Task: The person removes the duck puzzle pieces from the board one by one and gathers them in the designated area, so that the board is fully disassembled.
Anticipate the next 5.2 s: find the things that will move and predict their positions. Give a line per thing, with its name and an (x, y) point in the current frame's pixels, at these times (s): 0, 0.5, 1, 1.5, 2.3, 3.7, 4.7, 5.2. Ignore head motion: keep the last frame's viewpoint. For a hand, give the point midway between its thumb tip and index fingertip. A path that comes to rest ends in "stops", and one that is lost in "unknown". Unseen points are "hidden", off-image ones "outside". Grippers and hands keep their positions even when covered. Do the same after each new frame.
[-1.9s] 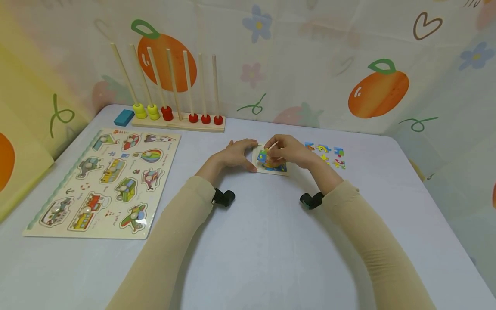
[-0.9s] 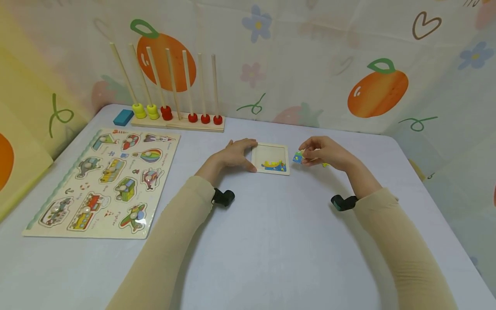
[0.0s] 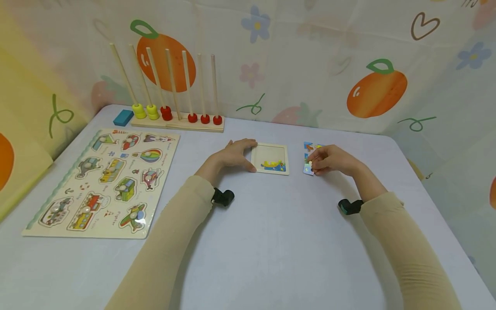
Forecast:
right hand: (305, 164) (305, 165) (304, 163) (298, 157) (279, 157) (264, 166) stops

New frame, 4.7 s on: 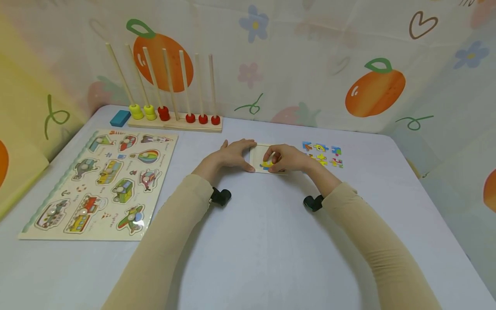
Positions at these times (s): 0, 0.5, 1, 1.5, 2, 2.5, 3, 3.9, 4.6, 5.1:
yellow-blue edge puzzle piece: (267, 165) (267, 164) (267, 164) (266, 164) (267, 162) (282, 155) (306, 157) (323, 171) stops
right hand: (262, 166) (262, 165) (263, 165) (264, 164) (265, 160) (279, 153) (301, 154) (320, 170) stops

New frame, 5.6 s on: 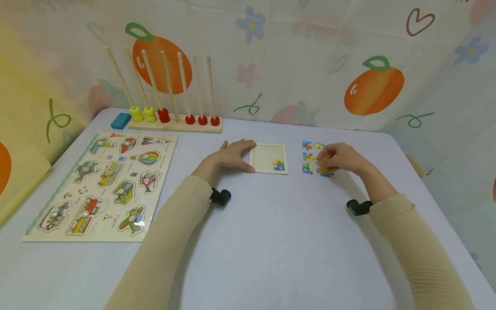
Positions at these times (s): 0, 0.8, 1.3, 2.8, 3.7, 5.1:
blue-yellow corner puzzle piece: (279, 166) (279, 166) (279, 166) (278, 165) (279, 164) (312, 148)
right hand: (313, 163) (292, 161) (279, 163) (276, 165) (277, 164) (309, 147)

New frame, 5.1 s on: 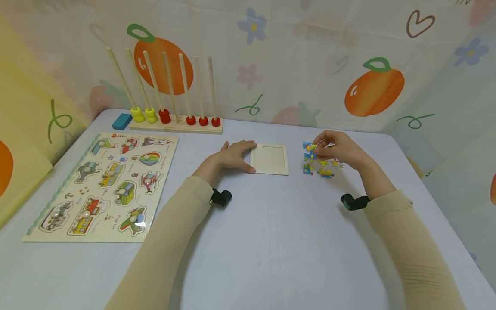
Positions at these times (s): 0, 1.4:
blue-yellow corner puzzle piece: (312, 149) (341, 173)
right hand: (309, 148) (336, 170)

